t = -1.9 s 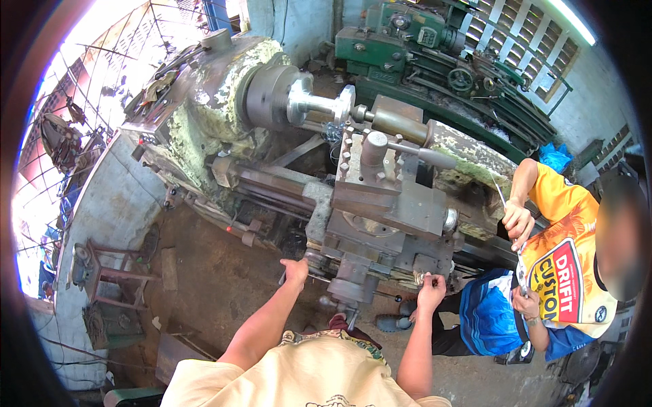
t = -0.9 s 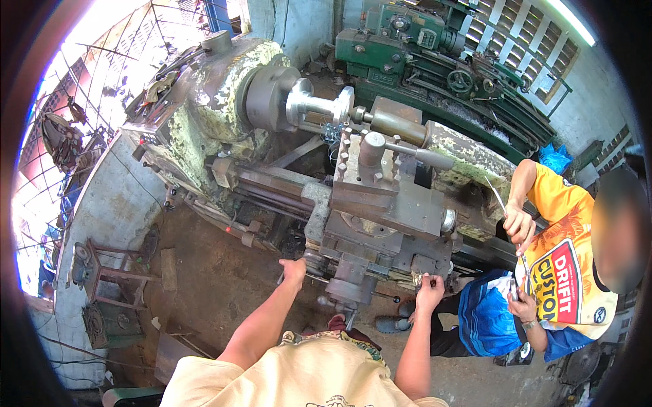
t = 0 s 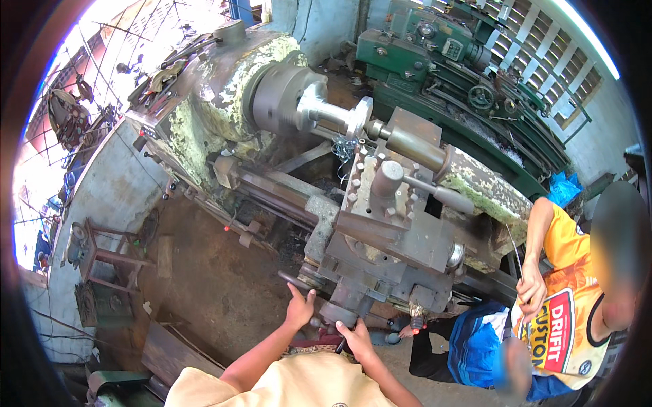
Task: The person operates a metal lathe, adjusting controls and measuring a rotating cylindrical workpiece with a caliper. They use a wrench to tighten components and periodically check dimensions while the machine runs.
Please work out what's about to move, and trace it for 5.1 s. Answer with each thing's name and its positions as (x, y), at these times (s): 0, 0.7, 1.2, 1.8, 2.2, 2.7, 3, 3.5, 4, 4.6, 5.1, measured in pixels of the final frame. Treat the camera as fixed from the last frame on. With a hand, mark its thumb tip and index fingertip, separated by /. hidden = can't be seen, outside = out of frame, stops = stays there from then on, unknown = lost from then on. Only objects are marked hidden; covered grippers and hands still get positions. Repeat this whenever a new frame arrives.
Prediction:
left hand: (310, 288)/(282, 281) (303, 278)/(297, 277) (290, 269)/(292, 273) (296, 270)/(291, 270) (303, 275)/(277, 274) (304, 277)/(275, 276) (303, 277)/(287, 276) (299, 275)/(284, 275) (299, 275)/(282, 275) (316, 290)/(281, 268) (315, 288)/(282, 268)
right hand: (338, 322)/(345, 314) (336, 315)/(348, 308) (336, 313)/(353, 306) (350, 318)/(344, 306) (356, 321)/(339, 308) (357, 318)/(347, 310) (395, 317)/(393, 318) (387, 318)/(385, 323) (383, 316)/(381, 316) (433, 306)/(433, 307) (419, 296)/(422, 302)

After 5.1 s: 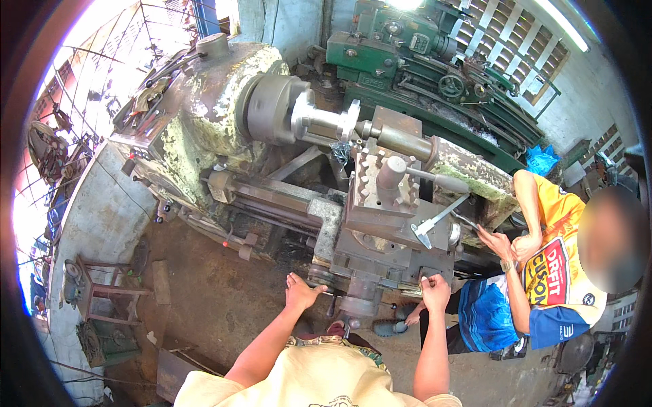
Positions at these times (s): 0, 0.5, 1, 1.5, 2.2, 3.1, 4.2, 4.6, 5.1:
left hand: (326, 288)/(289, 273) (324, 287)/(289, 272) (322, 286)/(287, 272) (321, 282)/(286, 269) (291, 346)/(284, 347) (279, 368)/(273, 367) (273, 364)/(271, 366) stops

